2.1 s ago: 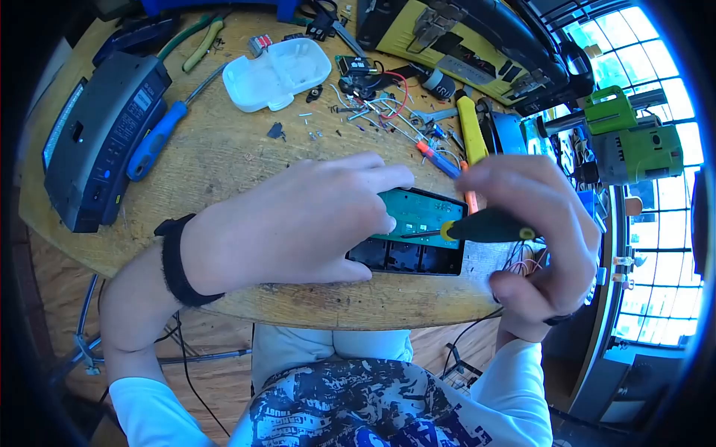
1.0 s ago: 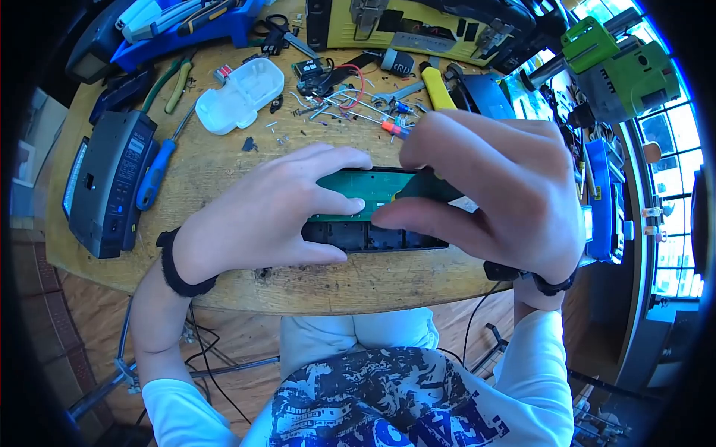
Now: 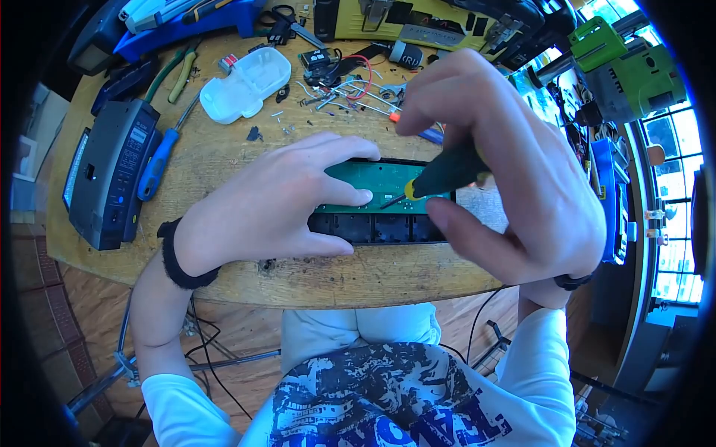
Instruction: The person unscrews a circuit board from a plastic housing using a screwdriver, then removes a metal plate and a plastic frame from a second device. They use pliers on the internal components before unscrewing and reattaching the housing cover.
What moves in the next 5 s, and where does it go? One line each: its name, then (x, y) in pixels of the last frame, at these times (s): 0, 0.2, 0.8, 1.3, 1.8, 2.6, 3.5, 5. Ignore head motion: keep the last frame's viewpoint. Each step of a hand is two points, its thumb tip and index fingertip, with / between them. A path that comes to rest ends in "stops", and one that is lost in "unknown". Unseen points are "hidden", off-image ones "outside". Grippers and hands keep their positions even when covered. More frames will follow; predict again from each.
green and yellow screwdriver: (436, 179) (421, 198) (385, 169) (401, 165) (417, 162) (441, 161) (426, 199) (442, 177)
left hand: (341, 246)/(360, 199) (339, 249)/(358, 202) (438, 196)/(454, 98) (458, 175)/(496, 139) (435, 137)/(457, 105) (465, 172)/(514, 137) (470, 186)/(525, 162) (459, 194)/(497, 156)
right hand: (413, 203)/(431, 146) (410, 222)/(415, 172) (367, 218)/(396, 171) (416, 203)/(408, 190) (401, 199)/(407, 190) (406, 203)/(406, 184) (388, 212)/(399, 181) (403, 205)/(395, 186)

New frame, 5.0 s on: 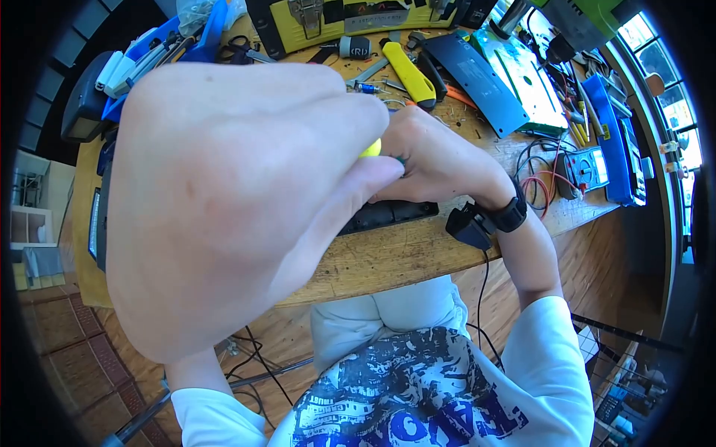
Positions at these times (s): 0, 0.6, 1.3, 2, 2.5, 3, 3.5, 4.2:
green and yellow screwdriver: (371, 154) (350, 148) (383, 99) (380, 110) (376, 115) (371, 119) (367, 124) (364, 132)
left hand: (359, 166)/(375, 118) (343, 121)/(365, 74) (232, 163)/(236, 152) (232, 164)/(229, 157) (248, 182)/(243, 175) (274, 225)/(279, 214) (280, 221)/(280, 210) (285, 225)/(285, 211)
right hand: (362, 190)/(349, 174) (346, 211)/(344, 166) (355, 139)/(340, 91) (356, 150)/(337, 106) (352, 149)/(334, 99) (351, 155)/(337, 96) (354, 156)/(331, 115) (354, 164)/(341, 116)

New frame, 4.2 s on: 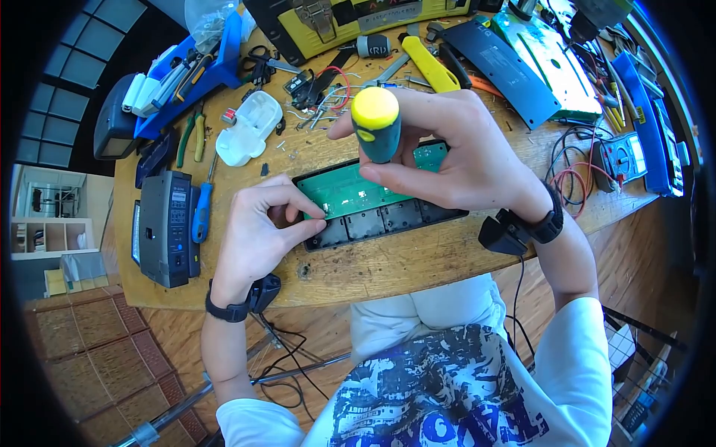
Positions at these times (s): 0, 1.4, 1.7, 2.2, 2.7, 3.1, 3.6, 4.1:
green and yellow screwdriver: (378, 141) (385, 143) (352, 126) (293, 140) (288, 149) (293, 153) (291, 161) (310, 125)
black plastic housing with green circuit board: (378, 197) (378, 197) (392, 183) (400, 183) stops
left hand: (317, 230)/(316, 217) (315, 249)/(297, 171) (331, 238)/(315, 155) (259, 97)/(278, 68) (236, 137)/(248, 130) (259, 130)/(251, 120) (252, 143)/(254, 125) (259, 152)/(279, 126)
right hand: (372, 173)/(353, 127) (369, 177)/(338, 138) (333, 176)/(310, 125) (297, 175)/(306, 130) (304, 178)/(318, 137) (301, 179)/(320, 142) (302, 186)/(310, 143) (333, 192)/(325, 177)

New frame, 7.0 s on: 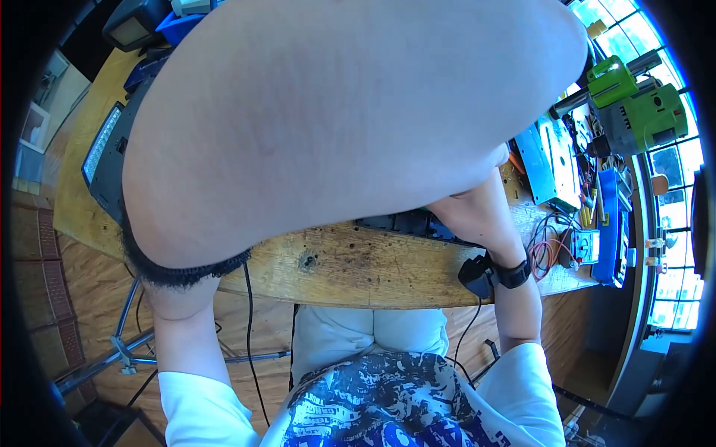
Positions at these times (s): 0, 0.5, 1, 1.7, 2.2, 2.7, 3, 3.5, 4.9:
green and yellow screwdriver: hidden hidden (492, 141) (559, 155) (577, 148) (564, 155) (559, 148) (574, 157) (575, 158)
left hand: (397, 126)/(413, 108) (402, 122)/(418, 104) (442, 94)/(455, 78) (307, 154)/(311, 146) (302, 156)/(305, 145) (404, 172)/(405, 165) (475, 208)/(481, 202) (478, 216)/(483, 208) (479, 219)/(489, 213)
right hand: (397, 188)/(401, 174) (394, 187)/(403, 173) (480, 153)/(484, 113) (550, 166)/(552, 137) (572, 164)/(569, 126) (556, 170)/(561, 142) (553, 164)/(561, 138) (572, 174)/(573, 145) (572, 176)/(573, 150)

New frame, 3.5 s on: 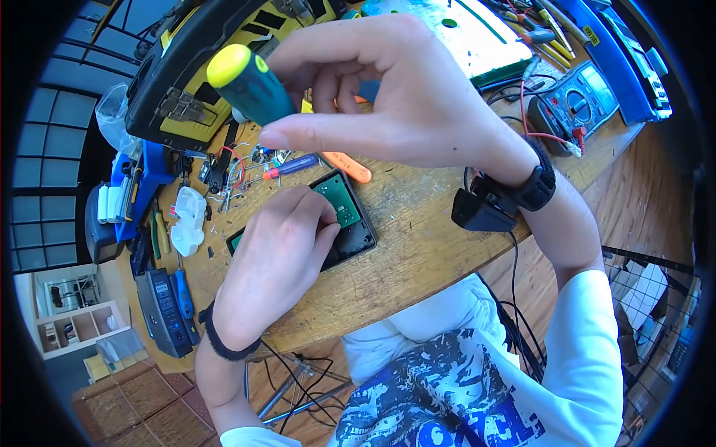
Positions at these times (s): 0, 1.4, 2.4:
left hand: (325, 229)/(321, 220) (327, 232)/(328, 221) (335, 260)/(329, 220)
right hand: (274, 142)/(265, 84) (278, 143)/(268, 92) (276, 154)/(276, 103)

